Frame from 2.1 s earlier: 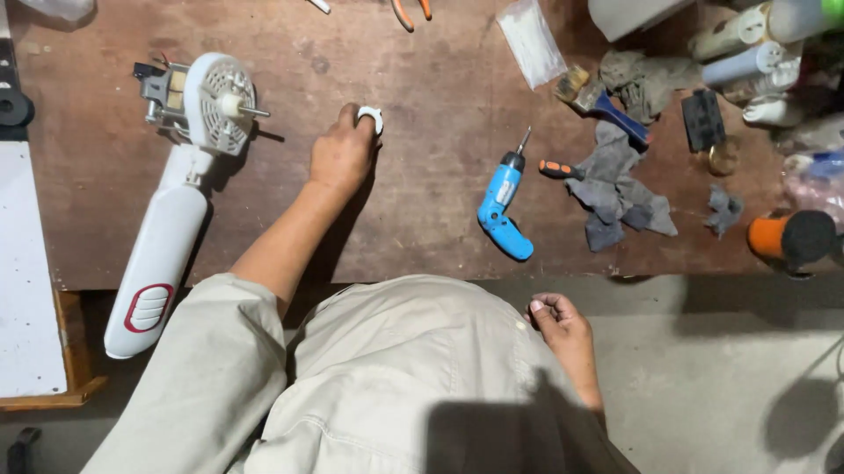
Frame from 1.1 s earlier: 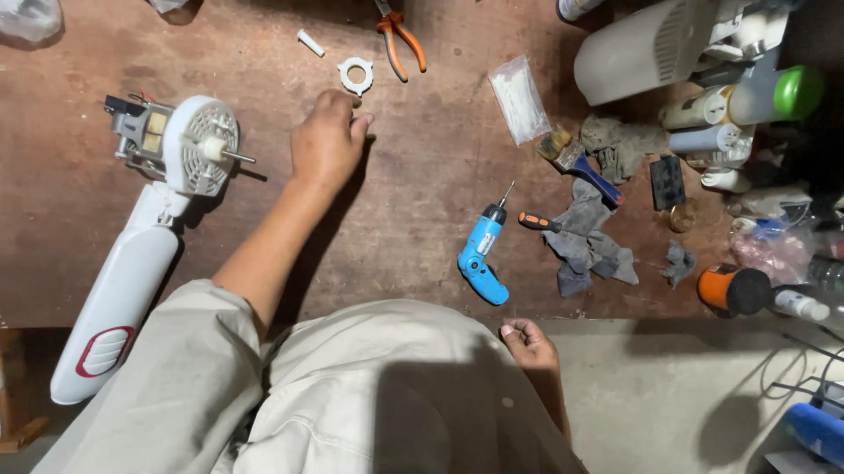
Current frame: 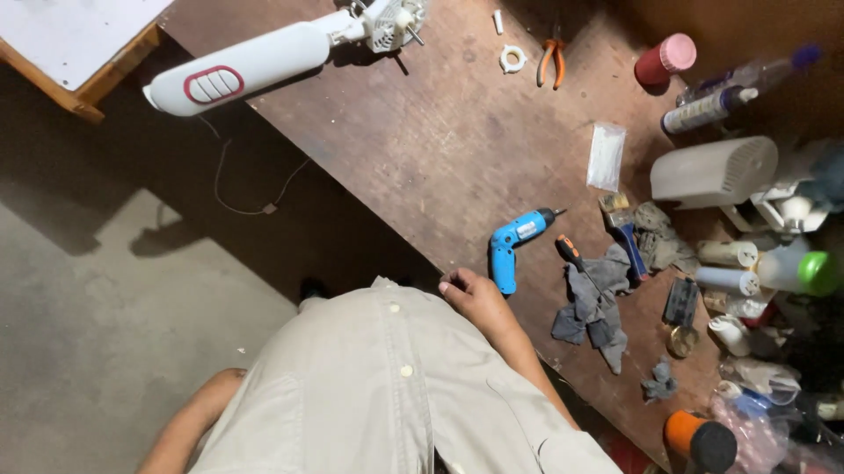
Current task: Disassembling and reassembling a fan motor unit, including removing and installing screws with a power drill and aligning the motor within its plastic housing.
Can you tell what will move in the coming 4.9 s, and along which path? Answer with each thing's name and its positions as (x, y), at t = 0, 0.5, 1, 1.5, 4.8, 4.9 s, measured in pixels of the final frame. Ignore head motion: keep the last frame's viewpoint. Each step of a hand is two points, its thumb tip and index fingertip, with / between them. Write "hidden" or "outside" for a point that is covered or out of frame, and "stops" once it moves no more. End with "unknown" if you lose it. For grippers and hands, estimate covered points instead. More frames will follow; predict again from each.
left hand: (257, 387)/(259, 397) (192, 372)/(207, 382) (182, 330)/(183, 328) (176, 233)/(175, 231) unknown
right hand: (443, 287)/(445, 292) (350, 283)/(356, 286) (352, 219)/(364, 220) (335, 137)/(340, 137) outside outside

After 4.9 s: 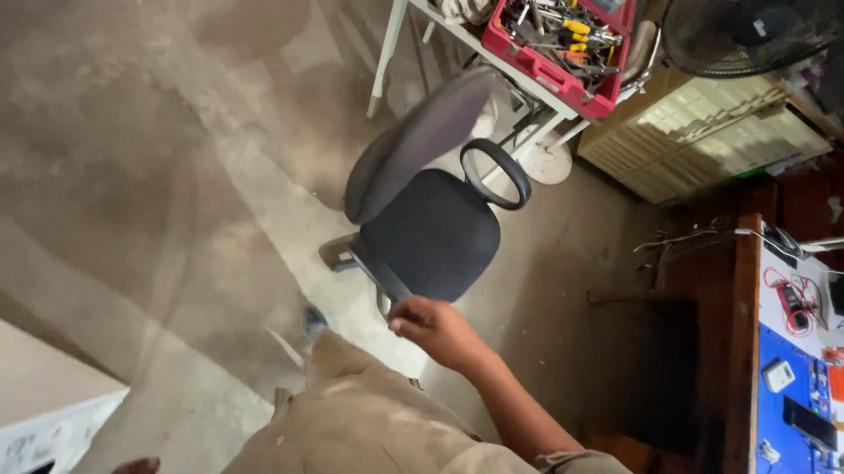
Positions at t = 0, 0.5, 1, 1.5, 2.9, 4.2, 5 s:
large beige rag: (459, 9) (459, 9) (459, 9) (455, 12) hidden (184, 275) outside
black office chair: (426, 224) (401, 167) (412, 124) (426, 268) (426, 268) (426, 268) hidden
right hand: (395, 326)/(392, 318) (357, 43)/(360, 40) outside (454, 5)/(472, 11) (221, 40)/(217, 55) (104, 255)/(115, 290) outside

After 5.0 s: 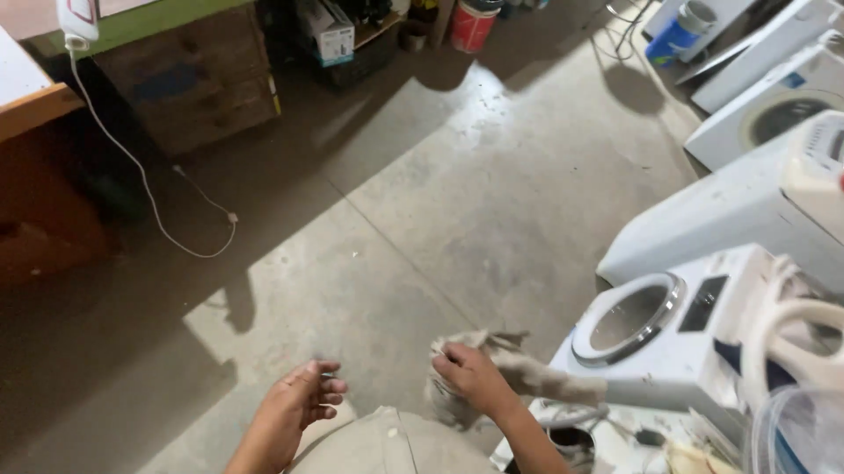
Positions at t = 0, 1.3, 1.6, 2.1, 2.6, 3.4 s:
large beige rag: (494, 373) outside outside outside stops
left hand: (313, 363)/(338, 368) outside outside outside outside outside
right hand: (434, 359)/(458, 370) outside outside outside outside (443, 67)/(444, 70)

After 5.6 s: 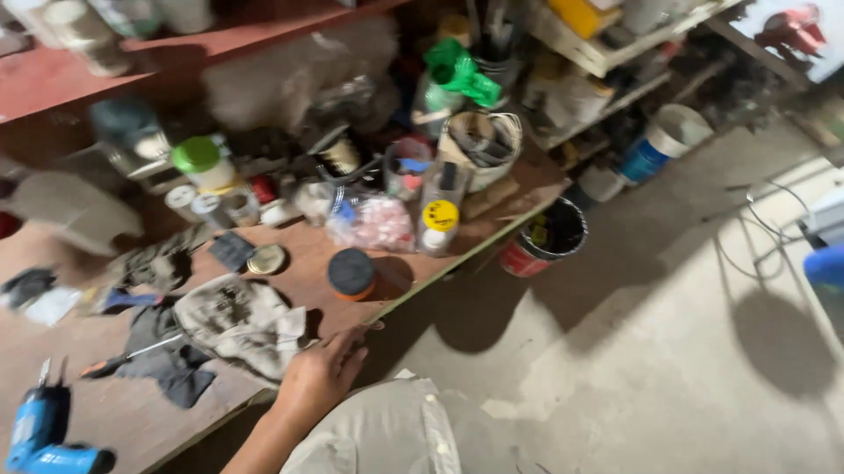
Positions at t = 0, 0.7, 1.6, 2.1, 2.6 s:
left hand: (361, 353)/(365, 326) (495, 286)/(502, 266) (598, 180)/(588, 170) (596, 195)/(577, 191) (625, 185)/(606, 183)

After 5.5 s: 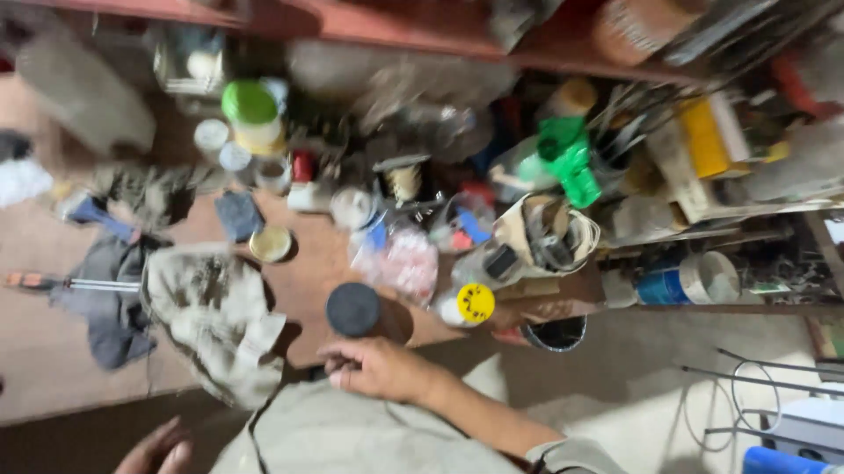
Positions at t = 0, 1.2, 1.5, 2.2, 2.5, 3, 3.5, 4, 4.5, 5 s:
large beige rag: (215, 320) (207, 315) (198, 325) (250, 318) (265, 309) stops
left hand: (187, 446)/(181, 418) outside outside outside outside outside outside outside outside outside
right hand: (334, 379)/(320, 354) (215, 370)/(177, 324) (231, 328)/(206, 316) (277, 318)/(261, 308) (207, 384)/(192, 372) (91, 473)/(84, 460) outside outside outside outside

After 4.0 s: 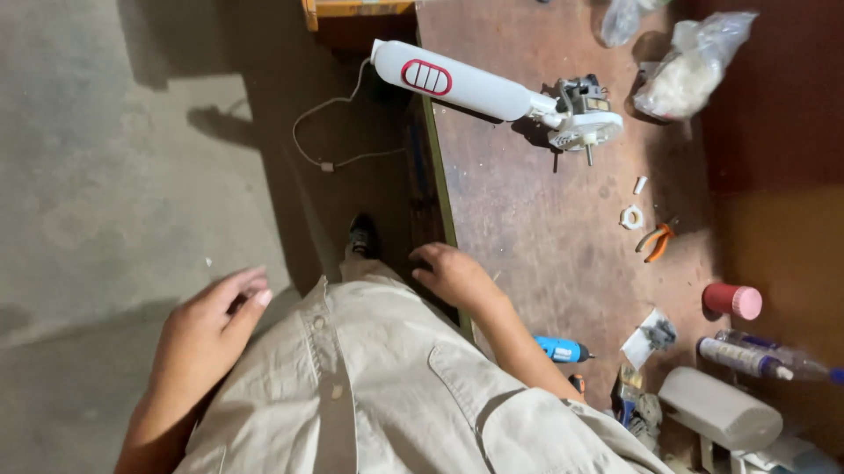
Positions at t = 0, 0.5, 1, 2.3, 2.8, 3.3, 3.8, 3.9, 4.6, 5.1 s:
left hand: (264, 299)/(263, 271) (322, 192)/(322, 171) (333, 180)/(332, 161) (298, 139)/(301, 122) (252, 147)/(254, 129) (243, 168)/(267, 159) (331, 237)/(351, 228) (345, 262)/(365, 251) (424, 315)/(435, 298) (515, 274)/(515, 263)
right hand: (416, 273)/(412, 256) (450, 203)/(449, 191) (438, 207)/(441, 192) (444, 207)/(454, 194) (426, 203)/(441, 197) (364, 312)/(388, 309) (316, 407)/(322, 405) (327, 410)/(331, 412) (543, 414)/(550, 402) (685, 418)/(721, 441)

